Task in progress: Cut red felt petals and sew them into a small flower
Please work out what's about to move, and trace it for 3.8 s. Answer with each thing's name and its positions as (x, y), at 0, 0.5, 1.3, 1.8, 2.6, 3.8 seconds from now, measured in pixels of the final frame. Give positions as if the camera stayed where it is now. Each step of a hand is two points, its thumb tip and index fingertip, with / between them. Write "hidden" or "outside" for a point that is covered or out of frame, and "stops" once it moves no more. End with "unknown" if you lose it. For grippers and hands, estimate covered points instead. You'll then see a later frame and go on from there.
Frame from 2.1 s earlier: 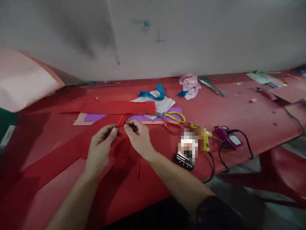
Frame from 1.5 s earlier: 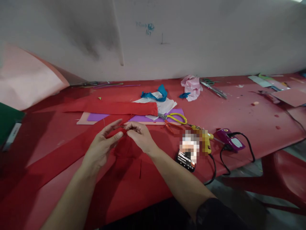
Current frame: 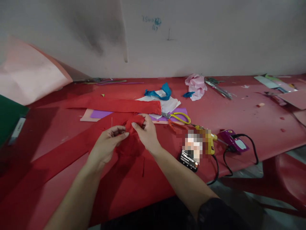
small red felt scrap: (136, 123) (145, 114) stops
red felt square: hidden hidden (101, 141) (101, 141) (112, 134) (121, 133)
left hand: (130, 134)/(126, 130) (108, 122)/(113, 122) (89, 134)/(88, 124) (77, 155)/(78, 143) (102, 135)/(101, 124) (121, 134)/(121, 128)
right hand: (134, 123)/(137, 117) (145, 117)/(146, 112) (146, 124)/(143, 116) (132, 140)/(137, 133) (136, 136)/(133, 131) (137, 134)/(128, 130)

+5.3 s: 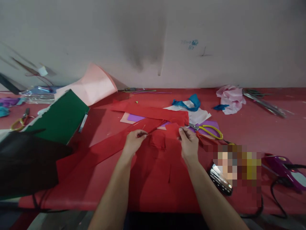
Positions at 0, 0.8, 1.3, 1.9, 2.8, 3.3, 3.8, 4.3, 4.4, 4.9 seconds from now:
red felt square: (143, 141) (131, 139) (131, 141) (133, 139) (164, 146) (167, 150) (165, 151) (169, 152) (168, 153) (167, 156)
left hand: (146, 135)/(148, 135) (148, 160)/(149, 155) (124, 145)/(123, 142) (128, 137)/(123, 135) (157, 145)/(156, 140) (162, 148)/(160, 143) (160, 148)/(157, 144) (163, 149)/(160, 144) (163, 149)/(159, 144) (161, 152)/(158, 147)
right hand: (180, 129)/(178, 128) (187, 133)/(183, 130) (173, 144)/(168, 143) (164, 150)/(159, 146) (227, 205)/(223, 200) (224, 199)/(220, 195) (224, 196)/(222, 189) (249, 175)/(252, 164) (251, 174)/(253, 163) (253, 167)/(253, 157)

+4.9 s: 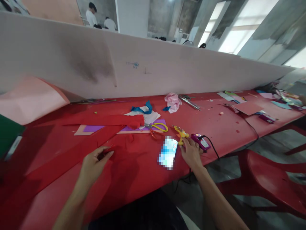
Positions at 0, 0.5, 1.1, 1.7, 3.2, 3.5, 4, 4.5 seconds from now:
red felt square: hidden hidden hidden hidden (113, 145) (111, 142) (47, 165) (70, 173)
red felt square: (117, 153) (117, 149) (111, 140) (90, 149) stops
left hand: (113, 151)/(113, 149) (118, 150)/(118, 149) (107, 140)/(106, 136) (83, 148)/(83, 143) (111, 142)/(111, 141) (108, 142)/(105, 140) (58, 163)/(49, 167) (69, 174)/(68, 171)
right hand: (182, 145)/(183, 138) (145, 161)/(150, 145) (116, 141)/(117, 136) (131, 132)/(131, 129) (118, 141)/(119, 139) (121, 137)/(122, 136) (121, 146)/(119, 145) (123, 154)/(123, 153)

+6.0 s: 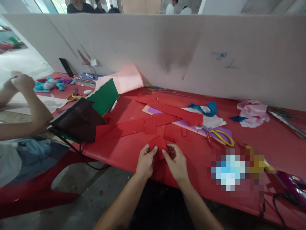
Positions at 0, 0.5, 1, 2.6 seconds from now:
right hand: (164, 150)/(166, 146) (164, 151)/(165, 150) (165, 150)/(168, 154) (168, 148)/(169, 152)

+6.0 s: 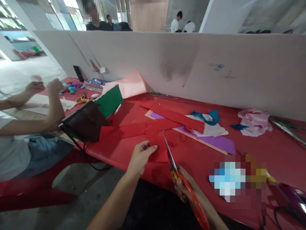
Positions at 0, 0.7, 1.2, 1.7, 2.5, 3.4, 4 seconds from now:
scissors with yellow and red handles: hidden hidden (179, 173) (181, 177) (182, 179) (185, 181) (190, 171)
red felt square: (158, 149) (159, 149) (159, 148) (157, 150) (158, 154) (158, 157) (156, 149)
left hand: (159, 146)/(159, 144) (159, 146)/(158, 147) (159, 145)/(159, 145) (158, 145)/(158, 144) (161, 148)/(159, 150) (161, 151)/(161, 152) (160, 148)/(161, 147)

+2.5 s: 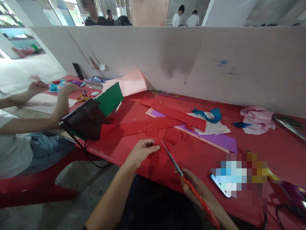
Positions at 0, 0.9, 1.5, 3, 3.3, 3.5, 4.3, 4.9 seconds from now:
scissors with yellow and red handles: (184, 178) (187, 179) (191, 169) hidden (178, 180) (178, 179) (179, 179) (181, 181)
red felt square: (159, 152) (159, 155) (158, 147) (164, 144) (165, 145) (165, 145) (165, 145) (162, 146)
left hand: (162, 146)/(160, 148) (163, 150)/(162, 151) (161, 146)/(162, 146) (164, 145)/(162, 145) (165, 146)/(165, 147) (165, 147)/(166, 148) (165, 147)/(166, 148) (163, 145)/(164, 146)
right hand: (182, 182)/(176, 172) (181, 184)/(177, 173) (193, 165)/(180, 169) unknown

